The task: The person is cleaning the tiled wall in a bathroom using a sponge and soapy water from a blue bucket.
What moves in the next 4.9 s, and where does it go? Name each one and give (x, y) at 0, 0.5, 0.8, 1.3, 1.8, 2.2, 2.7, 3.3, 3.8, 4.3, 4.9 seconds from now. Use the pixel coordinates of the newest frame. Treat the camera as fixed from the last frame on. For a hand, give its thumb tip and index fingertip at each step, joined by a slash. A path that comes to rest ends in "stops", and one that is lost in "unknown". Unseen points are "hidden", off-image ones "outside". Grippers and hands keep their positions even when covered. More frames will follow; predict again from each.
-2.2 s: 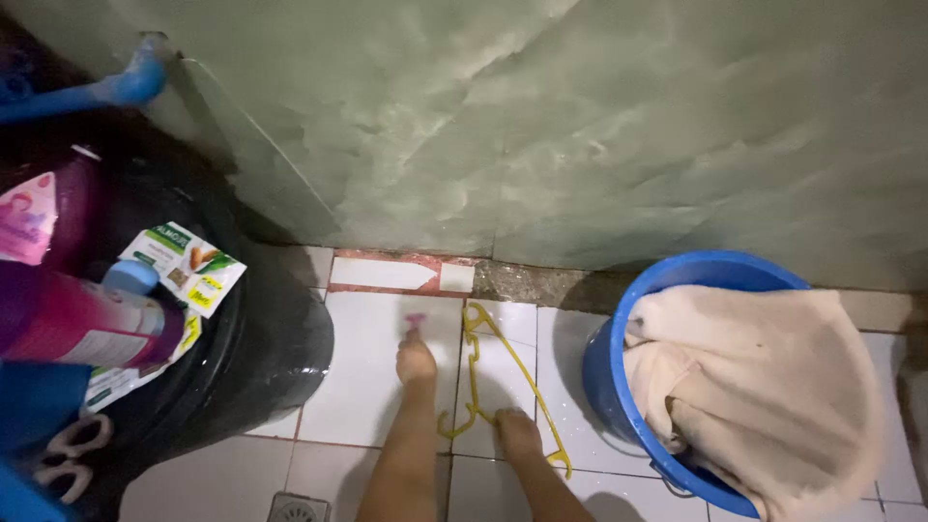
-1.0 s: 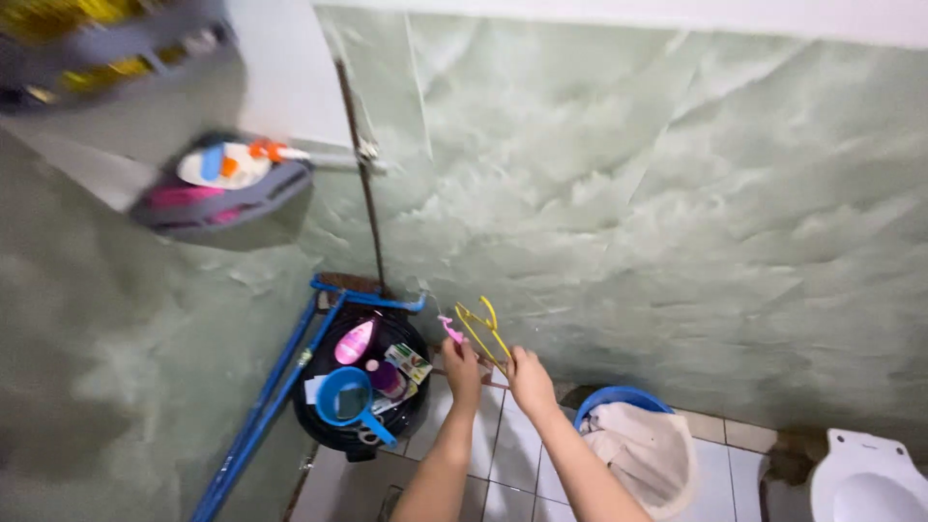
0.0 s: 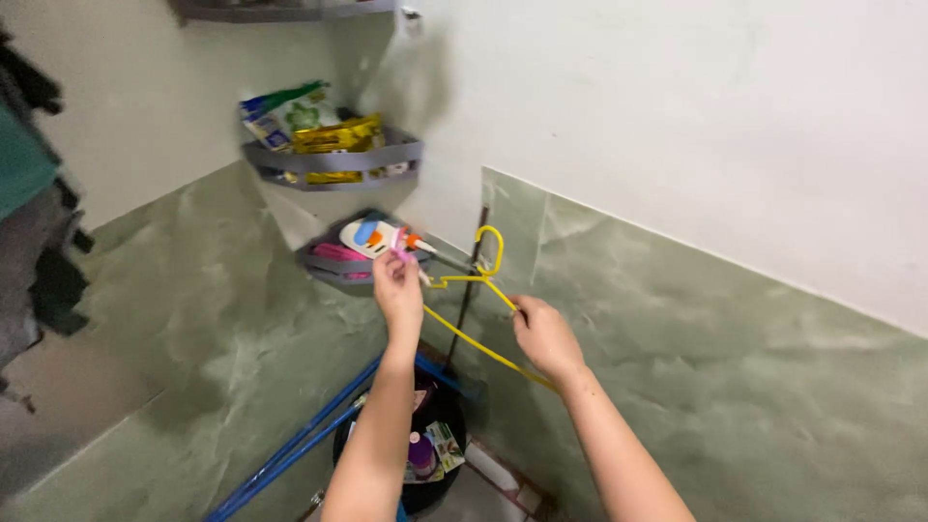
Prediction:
pink razor: (400, 254) (422, 136) (426, 138) (453, 150) (433, 139) stops
yellow plastic hanger: (484, 316) (503, 263) (509, 247) (502, 234) (516, 242) (540, 225) (543, 121) outside outside outside hidden
left hand: (410, 259)/(394, 250) (426, 135)/(414, 123) (419, 141)/(411, 135) (426, 145)/(427, 134) (463, 204)/(457, 182) (554, 300)/(554, 282) (557, 190)/(568, 189) outside outside outside (538, 201)/(547, 216)
right hand: (515, 312)/(510, 299) (541, 257)/(534, 242) (547, 242)/(543, 229) (541, 230)/(539, 215) (548, 233)/(549, 220) (586, 234)/(591, 218) (623, 205)/(624, 201) outside outside outside (556, 227)/(546, 226)

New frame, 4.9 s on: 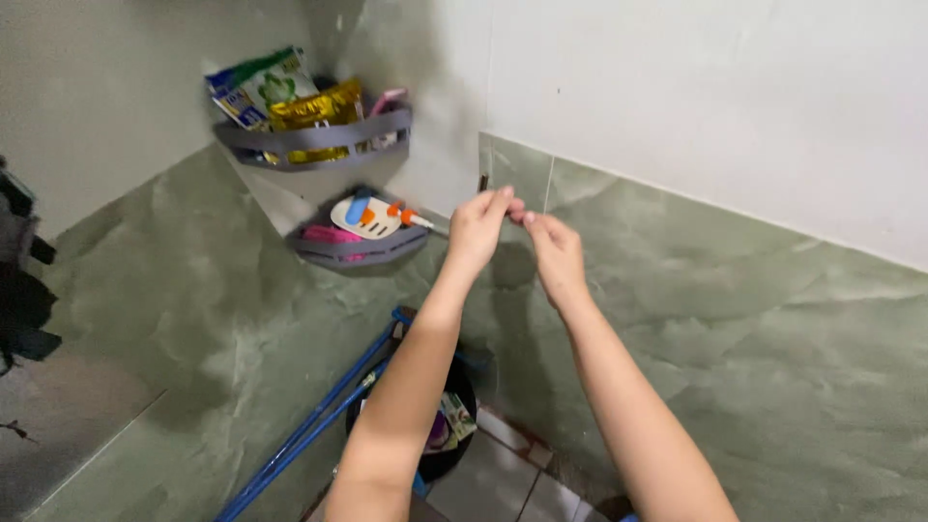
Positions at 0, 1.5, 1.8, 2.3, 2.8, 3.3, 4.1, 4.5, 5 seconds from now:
orange spray nozzle with tube: (406, 216) (421, 284) (415, 303) (430, 335) (432, 377) (457, 404) (439, 411) stops
blue water dipper: (390, 434) (390, 434) (390, 434) (390, 434) (390, 434) (390, 434) (385, 431) (359, 416) (446, 343)
yellow and green sponge: hidden hidden hidden hidden hidden hidden (385, 432) (361, 420) (446, 341)
left hand: (506, 189)/(517, 204) (392, 304)/(396, 307) (377, 322)/(381, 326) (421, 344)/(428, 325) (425, 376)/(431, 370) (447, 396)/(453, 394) (394, 446)/(392, 437) (387, 444)/(385, 437) (449, 410)/(448, 406)
right hand: (529, 217)/(516, 216) (411, 294)/(429, 258) (413, 305)/(418, 294) (427, 342)/(428, 337) (459, 363)/(456, 373) (476, 376)/(480, 381) (455, 389)/(451, 394) (441, 398)/(437, 402) (444, 388)/(446, 390)

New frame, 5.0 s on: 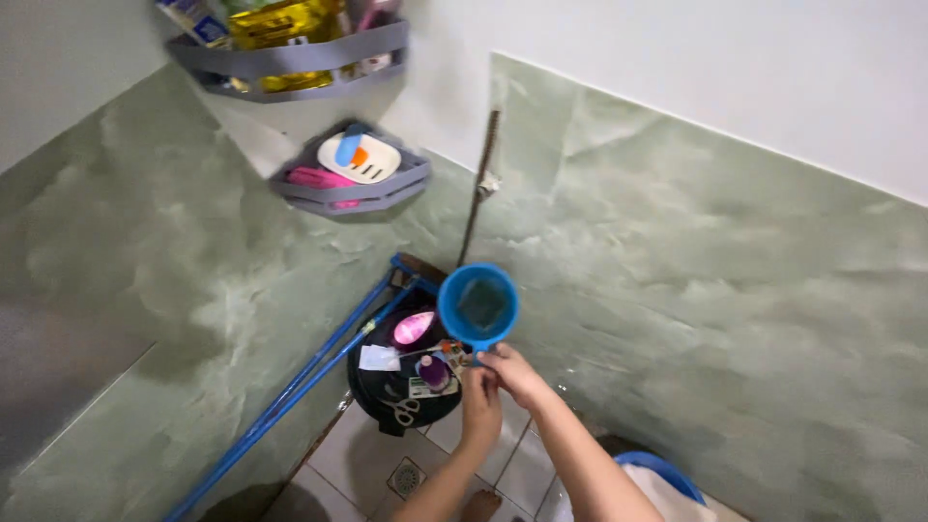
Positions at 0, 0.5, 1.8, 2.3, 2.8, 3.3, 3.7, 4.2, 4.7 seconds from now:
blue water dipper: (478, 304) (599, 336) (696, 390) (723, 383) (806, 419) (853, 441) (856, 430) (833, 398) (769, 370)
yellow and green sponge: (481, 304) (586, 335) (670, 352) (790, 266) (670, 207) (691, 227) (800, 268) (860, 244) (588, 248)
left hand: (489, 379)/(487, 375) (576, 335)/(596, 308) (667, 358)/(664, 342) (810, 310)/(798, 260) (682, 223)/(672, 197) (709, 245)/(683, 222) (790, 293)/(808, 276) (840, 273)/(862, 255) (605, 261)/(597, 235)
right hand: (480, 354)/(479, 355) (585, 387)/(581, 384) (657, 432)/(651, 436) (687, 440)/(677, 440) (746, 460)/(735, 459) (780, 476)/(756, 453) (790, 470)/(769, 447) (774, 456)/(748, 434) (733, 445)/(714, 422)

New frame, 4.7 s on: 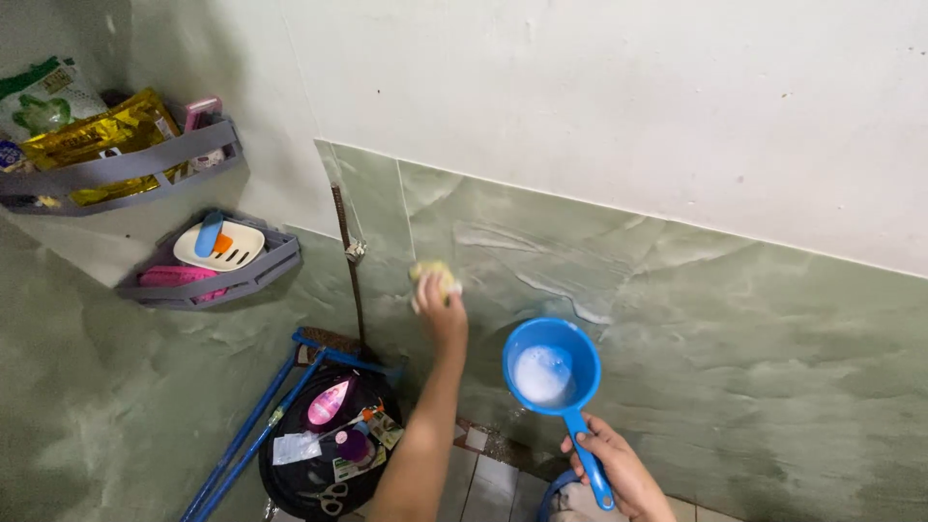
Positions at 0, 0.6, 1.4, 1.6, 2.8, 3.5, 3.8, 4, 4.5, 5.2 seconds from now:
blue water dipper: (551, 367) (553, 360) (633, 395) (634, 396) (726, 441) (747, 459) (760, 466) (734, 448) (679, 430) (649, 407)
yellow and green sponge: (434, 278) (410, 247) (461, 288) (572, 302) (738, 273) (618, 249) (844, 310) (770, 341) (656, 345) (527, 319)
left hand: (452, 288)/(437, 266) (426, 262)/(405, 237) (471, 295)/(457, 281) (580, 320)/(583, 305) (739, 300)/(752, 282) (637, 270)/(633, 234) (821, 344)/(860, 326) (760, 366)/(783, 357) (648, 364)/(666, 356) (526, 332)/(526, 319)
right hand: (581, 435)/(570, 417) (581, 431)/(569, 416) (650, 470)/(640, 471) (649, 470)/(638, 468) outside/(713, 515) outside outside outside (688, 505)/(675, 500) (660, 486)/(648, 481)

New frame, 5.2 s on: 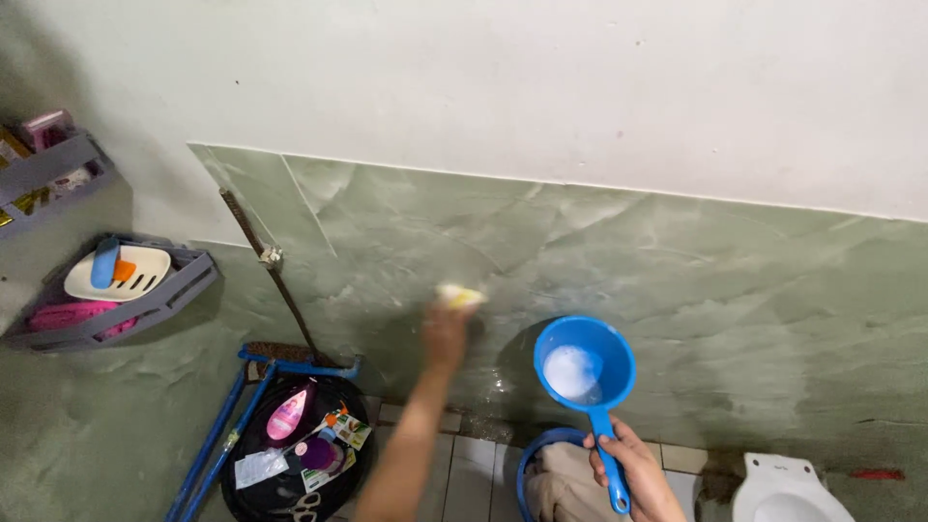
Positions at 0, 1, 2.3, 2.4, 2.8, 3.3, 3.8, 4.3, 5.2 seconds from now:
blue water dipper: (584, 364) (542, 347) (615, 372) (619, 373) (608, 383) (589, 365) (574, 364) (561, 355) (579, 364)
yellow and green sponge: (460, 299) (303, 186) (382, 262) (429, 244) (395, 309) (462, 319) (377, 305) (346, 283) (398, 310)
left hand: (461, 312)/(459, 299) (335, 203)/(315, 184) (400, 269)/(383, 254) (435, 256)/(404, 249) (407, 310)/(395, 300) (467, 318)/(471, 320) (394, 302)/(372, 292) (357, 288)/(333, 280) (417, 305)/(387, 298)
right hand: (602, 438)/(591, 434) (568, 421)/(557, 398) (627, 452)/(615, 443) (628, 454)/(617, 447) (627, 469)/(614, 447) (606, 445)/(594, 440) (596, 450)/(583, 438) (585, 437)/(572, 429) (596, 448)/(583, 438)

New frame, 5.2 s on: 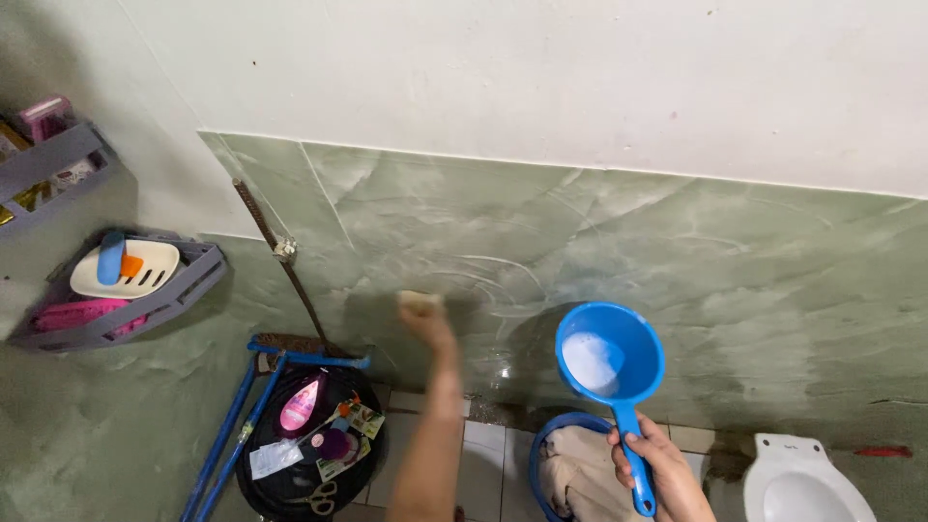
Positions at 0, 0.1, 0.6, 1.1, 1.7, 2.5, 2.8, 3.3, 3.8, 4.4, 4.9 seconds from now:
blue water dipper: (609, 354) (607, 354) (621, 360) (654, 366) (650, 362) (614, 357) (624, 369) (610, 383) (653, 392) (683, 388) (772, 392)
yellow and green sponge: (419, 303) (484, 292) (420, 315) (537, 318) (532, 313) (544, 354) (427, 338) (533, 362) (478, 334) (485, 249) (653, 223)
left hand: (438, 298)/(407, 291) (491, 295)/(473, 284) (419, 309)/(424, 312) (527, 333)/(513, 326) (539, 313)/(522, 307) (533, 334)/(541, 335) (419, 325)/(431, 321) (523, 347)/(530, 346) (466, 311)/(475, 309) (502, 249)/(481, 241) (659, 235)/(656, 229)
right hand: (630, 437)/(616, 427) (628, 434)/(614, 425) (643, 443)/(631, 435) (672, 450)/(660, 443) (667, 443)/(655, 437) (629, 429)/(616, 429) (634, 438)/(625, 430) (615, 452)/(607, 445) (642, 452)/(633, 444) (681, 459)/(673, 455) (785, 474)/(767, 470)

